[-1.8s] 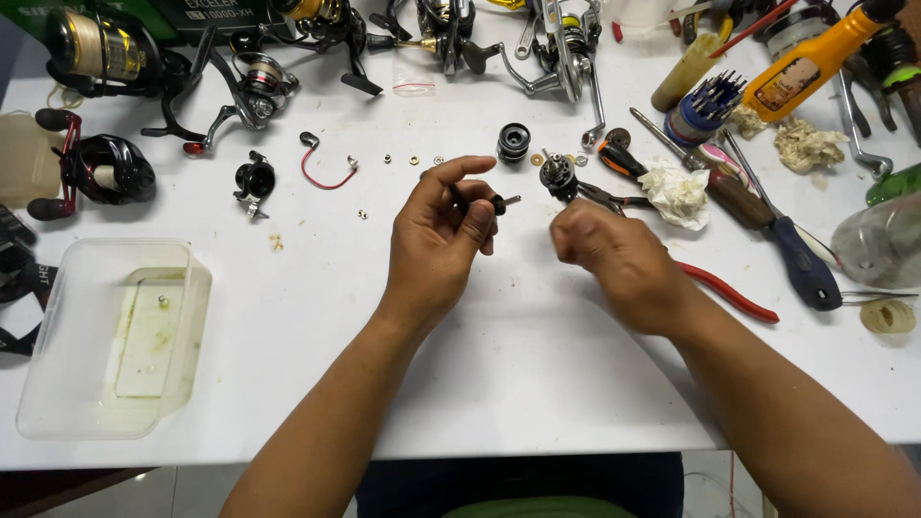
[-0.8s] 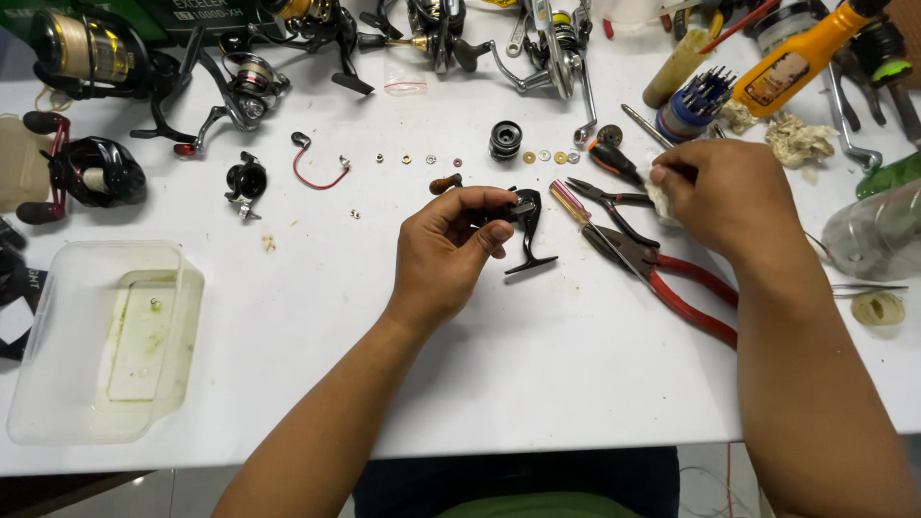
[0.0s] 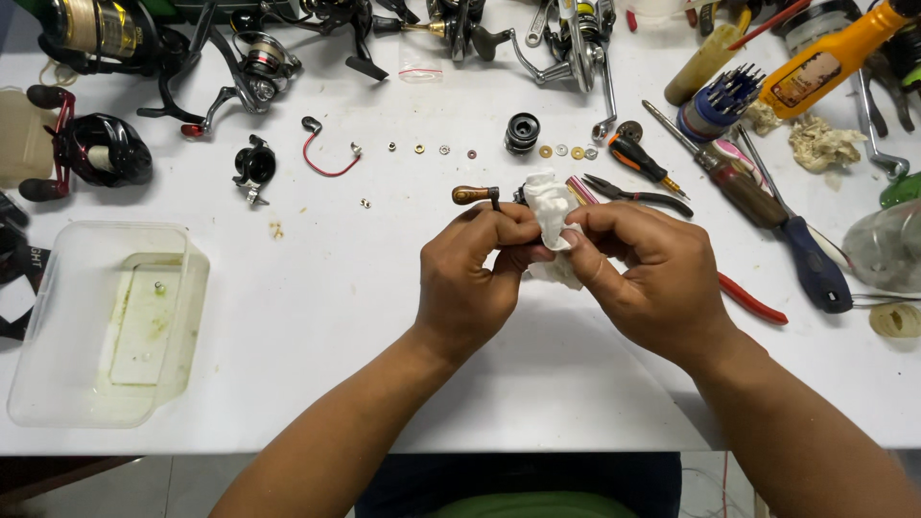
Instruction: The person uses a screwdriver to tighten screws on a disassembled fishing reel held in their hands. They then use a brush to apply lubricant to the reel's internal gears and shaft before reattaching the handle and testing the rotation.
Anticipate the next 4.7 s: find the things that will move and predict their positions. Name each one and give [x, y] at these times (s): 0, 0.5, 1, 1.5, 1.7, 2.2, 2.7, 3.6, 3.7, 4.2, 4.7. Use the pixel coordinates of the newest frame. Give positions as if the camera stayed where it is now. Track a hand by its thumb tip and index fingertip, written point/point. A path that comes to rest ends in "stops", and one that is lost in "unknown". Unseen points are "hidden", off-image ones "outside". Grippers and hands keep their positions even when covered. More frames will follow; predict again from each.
reel crank handle with wooden knob: [494, 206] [495, 206] [486, 191] [482, 187] [476, 185] [475, 183] [527, 201] [528, 202] [529, 202] [510, 197] [504, 195]
crumpled white tissue: [551, 216] [560, 219] [687, 157] [692, 172] stops
thin red paintbrush: [770, 23] [770, 23] [770, 23] outside outside outside [778, 207] [747, 226] [749, 230] [719, 339] [687, 339]
left hand: [527, 236]/[527, 242] [531, 236]/[533, 244] [524, 227]/[521, 209] [525, 225]/[519, 209] [519, 224]/[513, 208] [522, 219]/[514, 201] [558, 260]/[557, 245] [561, 266]/[561, 253] [562, 265]/[564, 253] [547, 247]/[544, 230] [541, 242]/[537, 228]
right hand: [570, 240]/[570, 226] [568, 239]/[566, 233] [716, 168]/[709, 146] [790, 5]/outside outside outside [890, 187]/[865, 183] [806, 234]/[812, 209] [843, 234]/[827, 215] [722, 396]/[735, 299] [694, 396]/[734, 367]

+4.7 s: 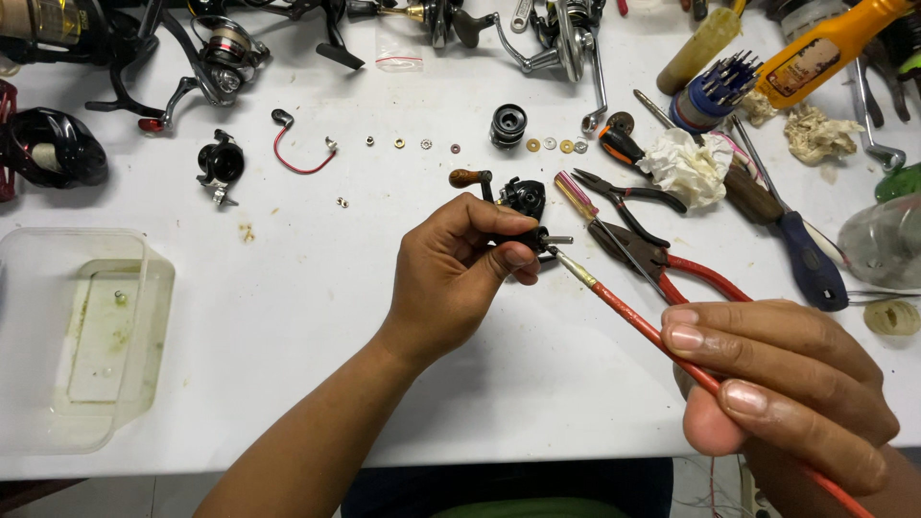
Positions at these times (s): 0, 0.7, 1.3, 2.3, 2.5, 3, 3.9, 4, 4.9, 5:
black spinning reel body: [524, 200] [524, 200] [524, 200] [524, 200] [524, 200] [521, 212] [558, 189] [560, 191] [558, 181] [556, 180]
reel crank handle with wooden knob: [488, 194] [491, 195] [485, 190] [465, 182] [454, 173] [430, 163] [468, 187] [470, 188] [457, 189] [454, 186]
thin red paintbrush: [686, 363] [682, 371] [838, 217] outside outside outside stops
left hand: [527, 245]/[523, 230] [527, 248]/[525, 232] [521, 241]/[520, 227] [509, 227]/[509, 211] [503, 216]/[499, 200] [477, 189]/[476, 179] [518, 221]/[514, 208] [520, 222]/[517, 210] [518, 215]/[508, 208] [515, 213]/[504, 204]
right hand: [691, 416]/[735, 385] [681, 417]/[734, 388] [889, 213]/[853, 228] outside outside [521, 277]/[529, 257] [653, 167]/[621, 179] [654, 172]/[622, 182] [626, 222]/[603, 225] [613, 235]/[595, 233]

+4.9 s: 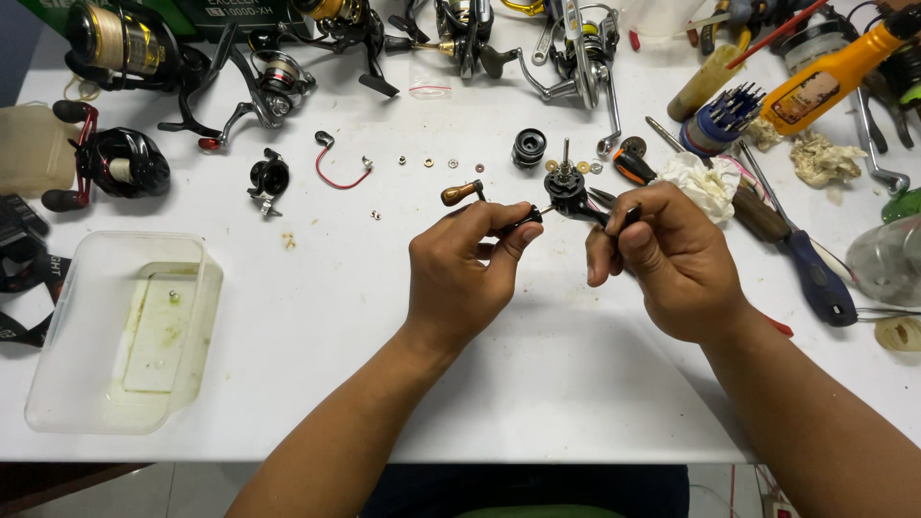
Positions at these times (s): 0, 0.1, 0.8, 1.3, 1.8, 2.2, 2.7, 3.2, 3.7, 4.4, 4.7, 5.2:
black spinning reel body: [570, 193] [569, 192] [571, 193] [577, 196] [578, 199] [579, 203] [580, 207] [579, 206] [569, 218] [563, 225] [572, 218] [569, 210]
reel crank handle with wooden knob: [481, 199] [478, 196] [478, 194] [480, 192] [483, 193] [484, 193] [488, 195] [490, 199] [499, 204] [495, 208] [506, 199] [500, 215]
left hand: [534, 223]/[525, 215] [532, 221]/[522, 212] [533, 222]/[524, 213] [529, 220]/[525, 213] [535, 227]/[529, 214] [536, 230]/[531, 216] [536, 235]/[532, 218] [538, 236]/[534, 218] [547, 243]/[541, 223] [541, 241]/[537, 231] [562, 245]/[552, 213] [552, 237]/[521, 222]
right hand: [631, 228]/[610, 232] [619, 239]/[604, 239] [598, 263]/[587, 261] [610, 280]/[581, 240] [638, 217]/[609, 153] [600, 217]/[576, 191] [594, 226]/[572, 194] [597, 224]/[575, 197] [586, 236]/[564, 206] [564, 240]/[553, 212] [574, 228]/[553, 206] [593, 225]/[571, 177]

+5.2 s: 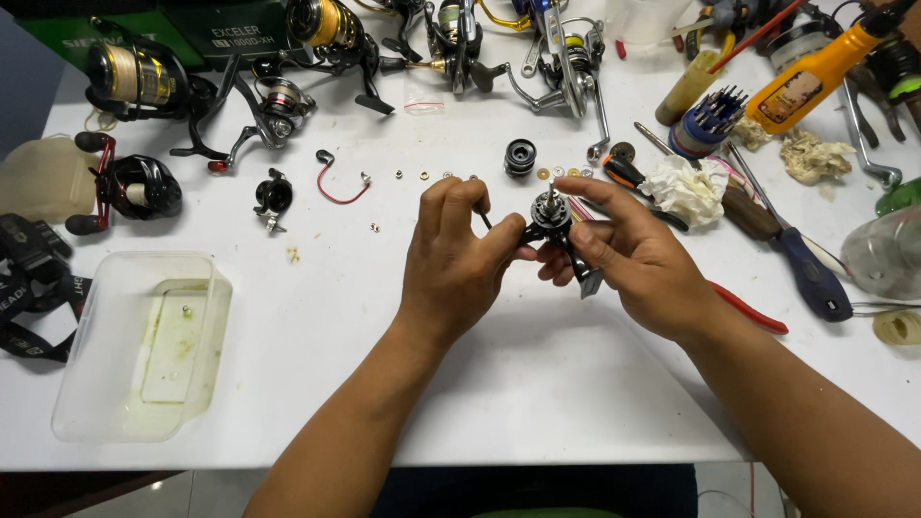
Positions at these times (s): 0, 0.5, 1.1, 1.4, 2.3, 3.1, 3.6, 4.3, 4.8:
black spinning reel body: [553, 216] [570, 224] [606, 189] [602, 193] [608, 191] [599, 192] [580, 212] [592, 220] [564, 259]
reel crank handle with wooden knob: [488, 223] [503, 232] [549, 228] [547, 229] [554, 235] [554, 237] [543, 245] [542, 253] [499, 274]
left hand: [538, 242]/[509, 229] [554, 257]/[513, 245] [548, 266]/[541, 265] [552, 273]/[542, 274] [553, 269]/[539, 266] [560, 290]/[551, 287] [543, 263]/[534, 255] [534, 243]/[542, 217] [516, 239]/[543, 250]
right hand: [576, 229]/[555, 184] [598, 264]/[622, 308] [632, 243]/[639, 293] [611, 245]/[627, 305] [655, 230]/[676, 276] [638, 229]/[660, 276] [613, 242]/[643, 291] [582, 304]/[612, 340] [546, 336]/[585, 344]

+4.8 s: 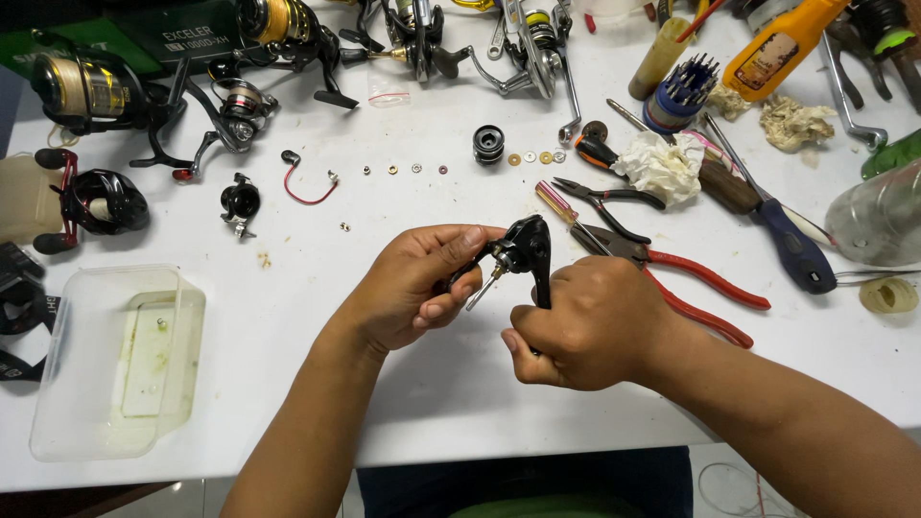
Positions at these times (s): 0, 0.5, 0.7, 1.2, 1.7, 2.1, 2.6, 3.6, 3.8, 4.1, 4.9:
black spinning reel body: [525, 249] [559, 186] [543, 201] [566, 181] [556, 182] [558, 186] [556, 187] [557, 188] [544, 202] [540, 208] [552, 190]
reel crank handle with wooden knob: [463, 268] [501, 226] [485, 231] [517, 222] [513, 227] [512, 231] [512, 229] [518, 230] [496, 238] [493, 241] [516, 236]
left hand: [477, 231]/[508, 240] [506, 256]/[509, 211] [482, 230]/[487, 216] [521, 256]/[517, 268] [509, 265]/[498, 265] [494, 253]/[489, 256] [521, 279]/[509, 281] [527, 280]/[517, 285] [460, 221]/[460, 226] [459, 226]/[461, 228] [521, 283]/[512, 292]
right hand: [509, 330]/[552, 335] [584, 240]/[607, 294] [568, 254]/[594, 308] [604, 228]/[631, 277] [600, 221]/[628, 273] [604, 228]/[631, 276] [577, 218]/[610, 279] [576, 219]/[609, 283] [578, 231]/[616, 283] [559, 240]/[600, 300] [580, 223]/[613, 276]

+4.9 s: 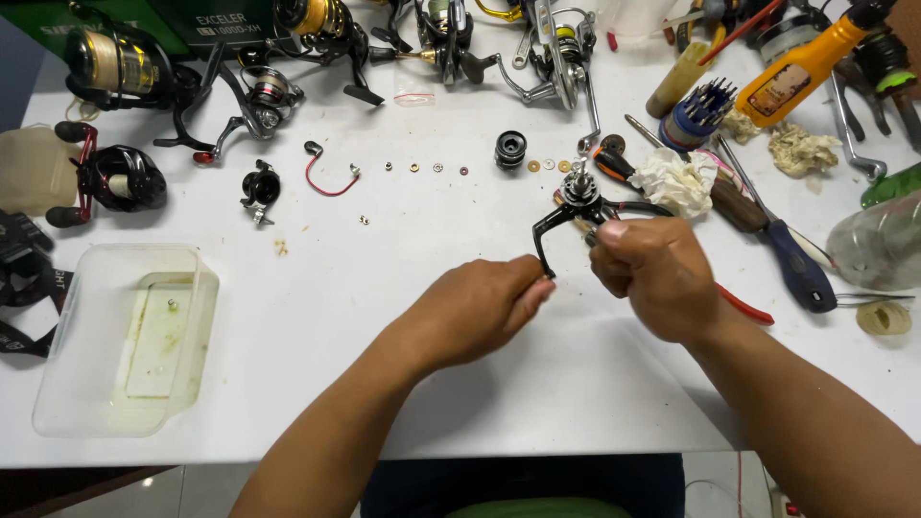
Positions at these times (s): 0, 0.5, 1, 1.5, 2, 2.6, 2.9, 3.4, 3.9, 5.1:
black spinning reel body: [580, 194] [565, 211] [591, 188] [563, 225] [551, 238] [519, 237] [525, 242] [539, 246] [586, 220] [553, 234]
reel crank handle with wooden knob: [538, 237] [515, 244] [541, 232] [519, 276] [509, 299] [478, 299] [485, 304] [504, 276] [521, 248] [533, 247]
left hand: [542, 283]/[529, 292] [480, 218]/[479, 230] [499, 224]/[516, 205] [528, 242]/[548, 244] [525, 245]/[550, 211] [488, 219]/[537, 205] [498, 225]/[544, 221] [516, 245]/[551, 220] [501, 246]/[517, 199] [525, 251]/[533, 247]
right hand: [605, 227]/[633, 280] [600, 240]/[635, 288] [625, 233]/[649, 282] [568, 297]/[609, 340] [557, 315]/[597, 352] [555, 356]/[551, 271] [559, 375]/[554, 202] [548, 328]/[518, 226] [618, 215]/[574, 195] [643, 200]/[550, 196]

